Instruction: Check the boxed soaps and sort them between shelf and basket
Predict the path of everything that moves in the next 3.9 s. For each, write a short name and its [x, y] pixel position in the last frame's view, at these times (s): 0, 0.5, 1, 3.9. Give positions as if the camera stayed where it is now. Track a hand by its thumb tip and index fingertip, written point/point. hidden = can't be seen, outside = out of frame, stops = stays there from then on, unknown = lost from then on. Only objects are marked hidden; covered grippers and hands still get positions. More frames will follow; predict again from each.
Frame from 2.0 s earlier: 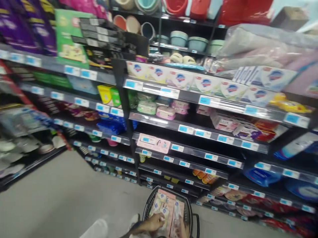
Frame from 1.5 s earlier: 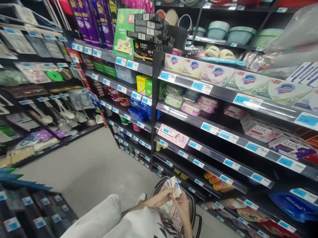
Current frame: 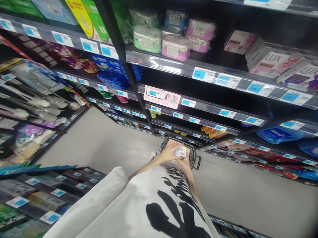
white and yellow Safeguard soap box: [181, 151] [188, 152] [189, 151] outside
left hand: [181, 160]/[183, 145] [187, 158]/[187, 143] [187, 157]/[188, 143] [138, 125]/[143, 129]
right hand: [175, 159]/[180, 149] [183, 157]/[185, 147] [184, 156]/[186, 147] outside

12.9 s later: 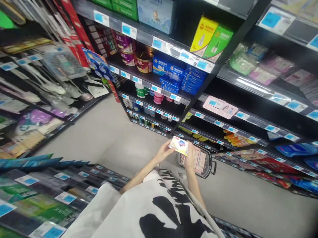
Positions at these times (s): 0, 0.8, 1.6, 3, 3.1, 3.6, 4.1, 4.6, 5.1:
white and yellow Safeguard soap box: [179, 145] [177, 143] [189, 149] [190, 151] [189, 150] [181, 147] stops
right hand: [189, 144]/[183, 143] [184, 144]/[186, 141] [197, 147]/[183, 142] [197, 148]/[187, 141] [198, 150]/[184, 141] [183, 146]/[186, 138] [191, 144]/[186, 140] stops

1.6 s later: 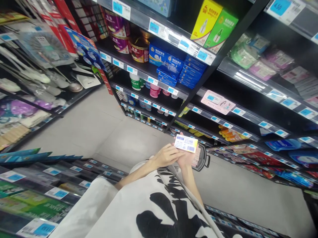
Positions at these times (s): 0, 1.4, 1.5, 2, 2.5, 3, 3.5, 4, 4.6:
white and yellow Safeguard soap box: [186, 143] [186, 145] [186, 144] [178, 142] [177, 140] [177, 141] [177, 141] [174, 141] [170, 140]
left hand: [179, 157]/[184, 155] [179, 156]/[185, 154] [179, 154]/[184, 150] [175, 149]/[170, 131] [172, 144]/[172, 132] [173, 144]/[172, 131] [173, 145]/[173, 133] [168, 143]/[169, 134] [165, 142]/[164, 134]
right hand: [194, 142]/[180, 137] [194, 142]/[184, 135] [195, 145]/[181, 135] [180, 141]/[183, 133] [188, 138]/[183, 135] [188, 139]/[183, 136] [188, 139]/[183, 137] [177, 142]/[182, 136] [171, 145]/[176, 139]

